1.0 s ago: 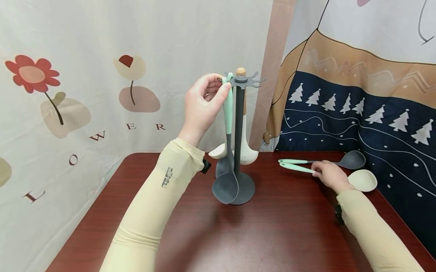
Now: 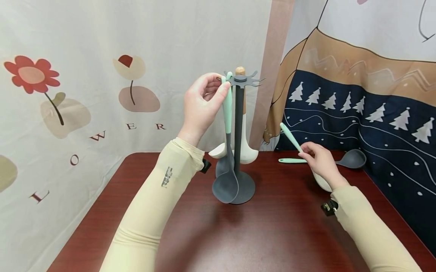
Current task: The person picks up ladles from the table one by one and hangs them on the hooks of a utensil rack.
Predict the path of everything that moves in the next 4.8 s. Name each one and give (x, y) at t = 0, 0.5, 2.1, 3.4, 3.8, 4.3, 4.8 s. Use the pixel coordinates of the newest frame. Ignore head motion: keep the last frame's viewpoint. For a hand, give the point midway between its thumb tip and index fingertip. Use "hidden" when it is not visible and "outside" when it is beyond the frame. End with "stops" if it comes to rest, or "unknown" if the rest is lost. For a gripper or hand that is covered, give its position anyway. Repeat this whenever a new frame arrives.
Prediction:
cream ladle with mint handle: (305, 156) (298, 145) (276, 125) (262, 130) (259, 130) stops
right hand: (295, 153) (290, 139) (269, 119) (255, 126) (253, 127) (257, 130) (266, 136)

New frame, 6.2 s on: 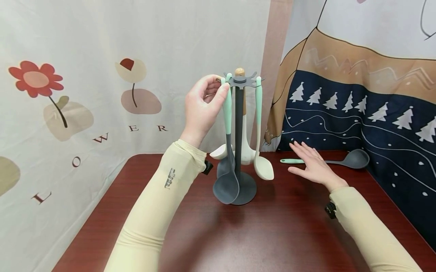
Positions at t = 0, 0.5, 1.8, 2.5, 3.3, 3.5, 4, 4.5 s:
right hand: (284, 156) (291, 158) (301, 160) (304, 163) (306, 165) (307, 167) (308, 171) (302, 165)

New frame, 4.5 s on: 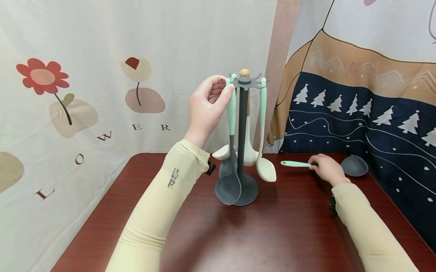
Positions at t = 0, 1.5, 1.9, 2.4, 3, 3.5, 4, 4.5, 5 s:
gray ladle with mint handle: (324, 167) (304, 158) (300, 156) (298, 153) (294, 145) (287, 140) (279, 139) (269, 141) (262, 144)
right hand: (305, 167) (293, 151) (292, 148) (291, 144) (289, 137) (281, 133) (274, 133) (264, 134) (256, 137)

